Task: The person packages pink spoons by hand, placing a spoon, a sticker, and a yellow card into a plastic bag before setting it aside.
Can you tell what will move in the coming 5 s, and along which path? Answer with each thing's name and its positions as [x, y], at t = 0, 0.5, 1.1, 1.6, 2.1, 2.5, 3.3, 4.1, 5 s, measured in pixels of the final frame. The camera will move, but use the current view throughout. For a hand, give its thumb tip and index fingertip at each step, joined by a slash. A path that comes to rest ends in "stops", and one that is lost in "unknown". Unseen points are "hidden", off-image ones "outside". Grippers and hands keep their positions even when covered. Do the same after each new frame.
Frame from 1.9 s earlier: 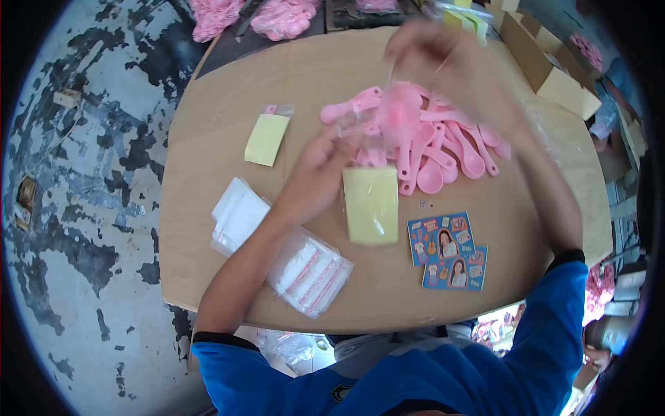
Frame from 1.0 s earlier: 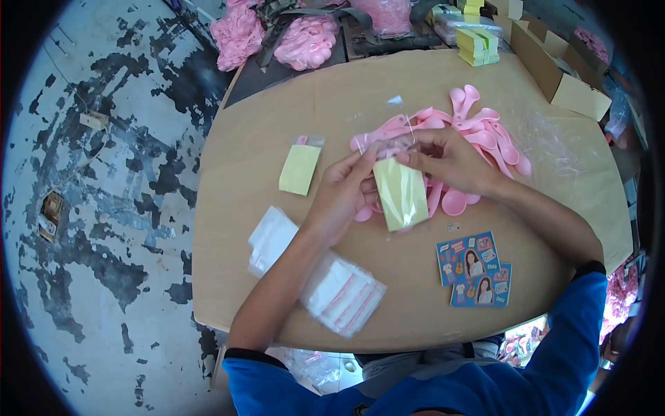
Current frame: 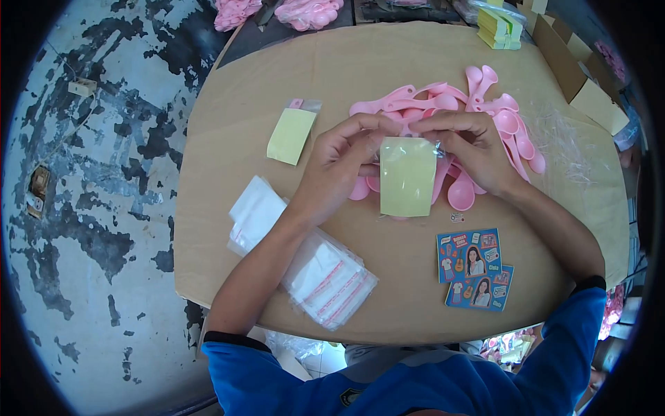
clear packet with yellow card and pink spoon: [407, 175] [402, 173] [408, 180] [411, 182] [430, 170] [291, 98] stops
clear plastic bag: hidden hidden hidden hidden hidden hidden [245, 254] [395, 63] [312, 110]
blue sticker card with yellow back: [469, 255] [469, 255] [469, 255] [469, 255] [469, 255] [469, 255] [469, 255] [469, 255] [450, 245]
left hand: [377, 133]/[397, 126] [369, 143]/[390, 137] [369, 147]/[390, 156] [384, 156]/[374, 167] [394, 144]/[367, 127] [402, 237]/[383, 206] [392, 368]/[372, 351] [364, 140]/[326, 82] [354, 111]/[359, 105]
right hand: [430, 138]/[409, 124] [455, 145]/[433, 139] [454, 156]/[430, 156] [462, 158]/[436, 162] [434, 148]/[420, 132] [319, 137]/[317, 109] [268, 268]/[280, 264] [434, 48]/[409, 60] [461, 250]/[459, 236]

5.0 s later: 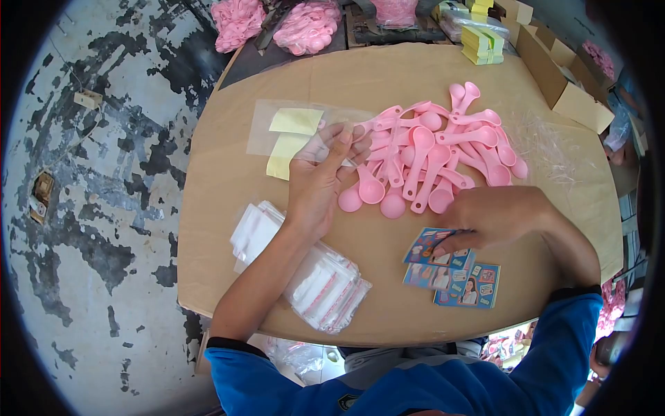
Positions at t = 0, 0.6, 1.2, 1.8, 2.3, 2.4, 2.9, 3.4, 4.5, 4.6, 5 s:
clear plastic bag: [310, 131] [305, 132] [313, 124] [342, 151] [343, 139] [350, 144] [346, 145] [335, 132] [410, 190] [406, 190] [400, 205]
blue sticker card with yellow back: [436, 248] [410, 148] [367, 136] [322, 153] [309, 144] [316, 147] [310, 148] [305, 141] [405, 213] [406, 211] [397, 224]
pink plastic spoon: hidden hidden hidden hidden hidden hidden hidden [384, 121] [416, 178] [416, 179] [412, 185]
left hand: [345, 131]/[350, 126] [338, 129]/[344, 116] [364, 144]/[365, 128] [353, 147]/[345, 114] [334, 130]/[325, 108] [344, 135]/[334, 108] [343, 140]/[327, 111] [319, 124]/[313, 101] [401, 182]/[406, 146] [381, 158]/[392, 131] [373, 163]/[382, 132]
right hand: [446, 250]/[444, 239] [412, 153]/[398, 146] [381, 145]/[375, 141] [383, 142]/[383, 160] [409, 155]/[394, 141] [402, 162]/[384, 145] [419, 137]/[401, 117] [420, 125]/[401, 117] [407, 119]/[390, 92] [404, 126]/[392, 98] [397, 141]/[393, 125]

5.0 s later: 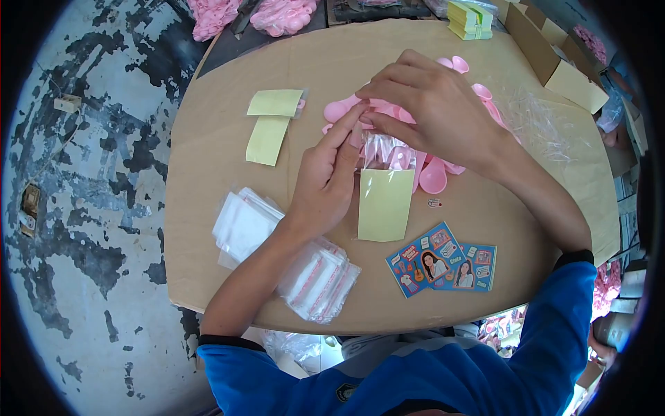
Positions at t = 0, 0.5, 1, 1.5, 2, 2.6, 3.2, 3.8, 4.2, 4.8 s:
clear plastic bag: [387, 185] [379, 181] [375, 161] [374, 163] [375, 179] [381, 183] [390, 171] [282, 94] [239, 140] [239, 140]
blue sticker card with yellow back: [384, 205] [374, 203] [374, 181] [378, 177] [376, 189] [382, 190] [391, 180] [280, 98] [237, 141] [237, 141]
pink plastic spoon: [399, 162] [396, 165] [386, 139] [377, 132] [378, 146] [381, 146] [384, 135] [302, 65] [258, 125] [258, 125]
left hand: [355, 141]/[364, 107] [355, 136]/[362, 104] [347, 117]/[366, 113] [334, 113]/[364, 123] [357, 125]/[371, 113] [355, 150]/[377, 147] [392, 170]/[366, 157] [408, 244]/[398, 233] [417, 294]/[408, 282] [430, 309]/[425, 300]
right hand: [380, 116]/[375, 99] [390, 89]/[388, 85] [549, 98]/[538, 87] [378, 142]/[370, 119] [390, 135]/[378, 129] [418, 139]/[404, 142] [425, 108]/[406, 96] [301, 84]/[303, 52] [265, 229]/[297, 232] [269, 263]/[289, 258]

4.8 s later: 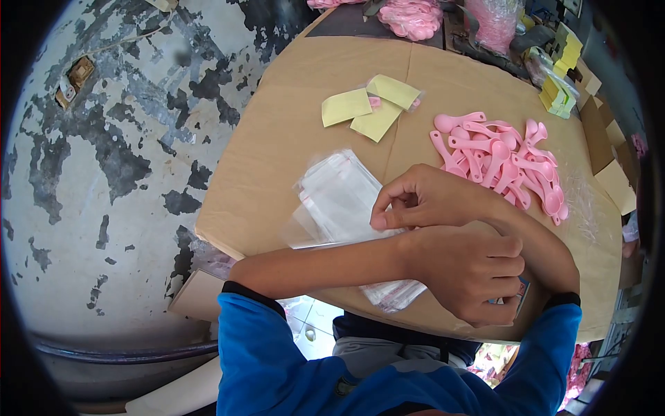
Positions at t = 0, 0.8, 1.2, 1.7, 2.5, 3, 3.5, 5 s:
clear plastic bag: [343, 213] [365, 197] [478, 68] [466, 98] [456, 116] [454, 114] [447, 121] [469, 141]
blue sticker card with yellow back: [480, 274] [480, 274] [480, 274] [480, 274] [473, 272] [475, 264] [482, 258] [491, 155]
left hand: [500, 301]/[503, 290] [511, 311]/[527, 304] [481, 99]/[468, 100] [471, 114]/[478, 123] [467, 108]/[470, 112] [464, 107]/[468, 114] [456, 109]/[462, 116] [486, 144]/[487, 141]
right hand: [376, 222]/[384, 227] [400, 192]/[393, 190] [504, 51]/[478, 46] [505, 88]/[498, 76] [490, 269]/[488, 240] [487, 276]/[488, 244] [500, 233]/[495, 212] [495, 165]/[481, 157]

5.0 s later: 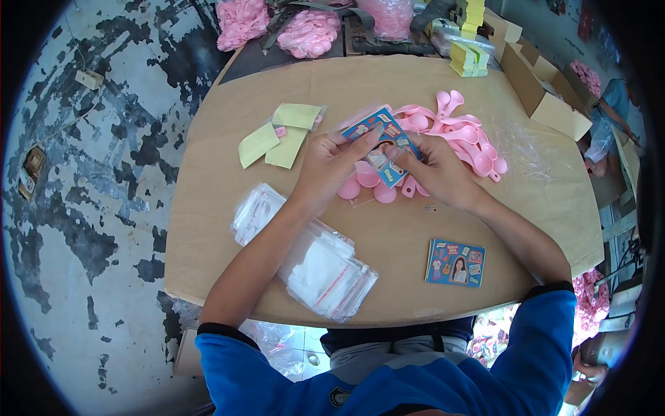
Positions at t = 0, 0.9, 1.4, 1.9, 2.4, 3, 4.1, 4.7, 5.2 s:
clear plastic bag: [359, 140] [386, 154] [356, 132] [351, 127] [356, 125] [418, 90] [414, 181] [402, 204] [400, 206]
blue sticker card with yellow back: [382, 146] [360, 151] [325, 132] [317, 129] [323, 128] [381, 91] [410, 205] [400, 224] [395, 227]
pink plastic spoon: hidden hidden hidden [446, 107] [388, 125] [442, 100] [397, 174] [393, 186] [392, 187]
left hand: [373, 137]/[380, 133] [387, 158]/[384, 122] [346, 124]/[335, 102] [336, 121]/[324, 98] [358, 129]/[337, 96] [326, 112]/[358, 110] [412, 195]/[421, 173] [385, 164]/[390, 143] [385, 168]/[395, 148]
right hand: [390, 153]/[380, 149] [394, 147]/[385, 159] [459, 129]/[448, 119] [453, 92]/[448, 98] [433, 106]/[404, 131] [477, 77]/[483, 80] [424, 120]/[418, 94] [409, 150]/[406, 135] [423, 134]/[433, 119]

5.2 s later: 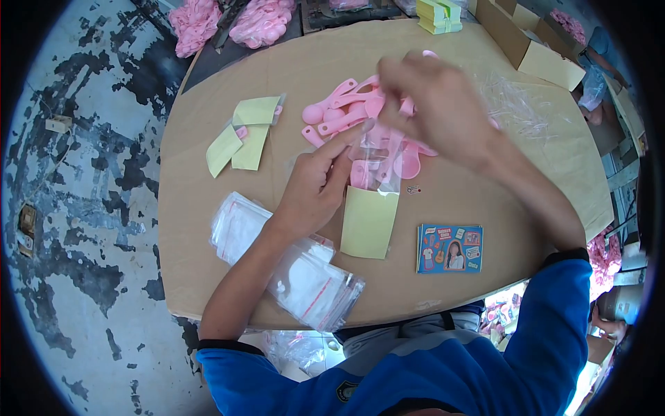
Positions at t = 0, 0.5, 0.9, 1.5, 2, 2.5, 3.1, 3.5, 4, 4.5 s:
clear plastic bag: [372, 198] [373, 194] [374, 202] [371, 175] [373, 186] [373, 178] [371, 175] [374, 173] [373, 174] [376, 179]
blue sticker card with yellow back: [369, 223] [371, 218] [373, 224] [374, 196] [373, 204] [375, 196] [373, 189] [375, 182] [374, 183] [376, 189]
pink plastic spoon: [359, 177] [359, 172] [363, 177] [354, 153] [356, 157] [360, 154] [353, 149] [355, 142] stops
left hand: [350, 155]/[360, 128] [346, 148]/[354, 119] [352, 156]/[359, 122] [335, 132]/[347, 124] [344, 138]/[358, 134] [345, 140]/[356, 138] [341, 135]/[350, 132] [344, 141]/[354, 127] [340, 143]/[354, 138] [335, 151]/[353, 156]
right hand: [386, 108]/[395, 89] [383, 135]/[379, 113] [375, 128]/[373, 116] [520, 116]/[524, 116] [371, 153]/[358, 139] [379, 154]/[369, 138] [379, 146]/[368, 142] [391, 137]/[370, 123] [405, 143]/[384, 140] [406, 143]/[392, 150]

